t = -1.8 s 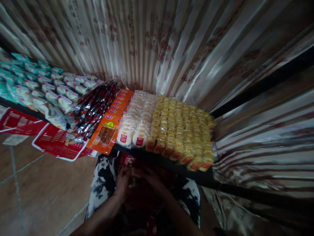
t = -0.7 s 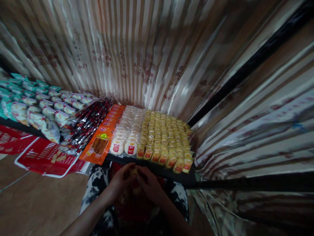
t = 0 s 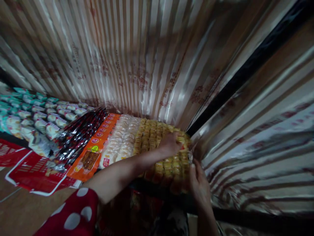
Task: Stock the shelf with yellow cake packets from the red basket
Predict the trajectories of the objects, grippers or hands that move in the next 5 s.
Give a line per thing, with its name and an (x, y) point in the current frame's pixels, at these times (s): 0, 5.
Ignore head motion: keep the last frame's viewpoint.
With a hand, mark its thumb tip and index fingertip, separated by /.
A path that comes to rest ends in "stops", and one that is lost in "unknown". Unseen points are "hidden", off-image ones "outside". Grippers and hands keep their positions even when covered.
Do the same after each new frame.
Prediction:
left hand: (179, 142)/(181, 135) (122, 191)/(123, 194)
right hand: (192, 163)/(192, 157) (123, 191)/(122, 187)

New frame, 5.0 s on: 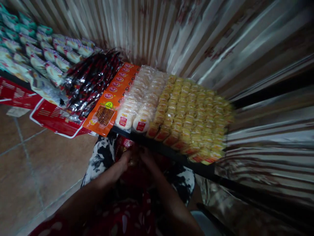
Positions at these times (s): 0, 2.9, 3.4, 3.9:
left hand: (138, 149)/(138, 151) (239, 127)/(236, 129) unknown

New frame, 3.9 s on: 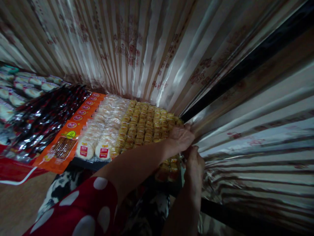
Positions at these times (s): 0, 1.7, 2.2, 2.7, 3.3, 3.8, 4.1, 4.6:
yellow cake packet: hidden hidden hidden (110, 190) (137, 187) (173, 171) (170, 163) hidden

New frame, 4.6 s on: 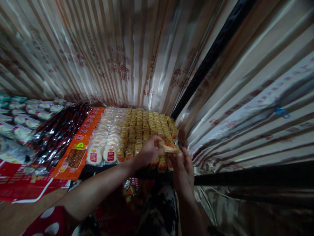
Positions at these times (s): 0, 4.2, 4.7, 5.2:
right hand: (179, 154)/(182, 147) (139, 185)/(136, 176) (119, 193)/(115, 192) (116, 192)/(117, 190)

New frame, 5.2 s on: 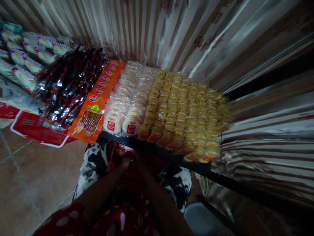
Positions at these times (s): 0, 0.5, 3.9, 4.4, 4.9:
yellow cake packet: hidden (129, 159) hidden hidden (223, 132)
right hand: (129, 157)/(129, 155) (137, 159)/(134, 152) (237, 161)/(224, 145) unknown

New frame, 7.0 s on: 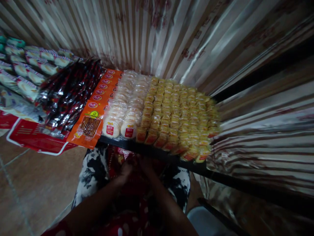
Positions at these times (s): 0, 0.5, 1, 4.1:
yellow cake packet: hidden (142, 172) (187, 176) (222, 141)
left hand: (133, 165)/(134, 159) (140, 176)/(143, 162) (184, 178)/(185, 166) unknown
right hand: (139, 156)/(138, 154) (146, 173)/(142, 165) (203, 175)/(205, 162) (208, 161)/(218, 153)

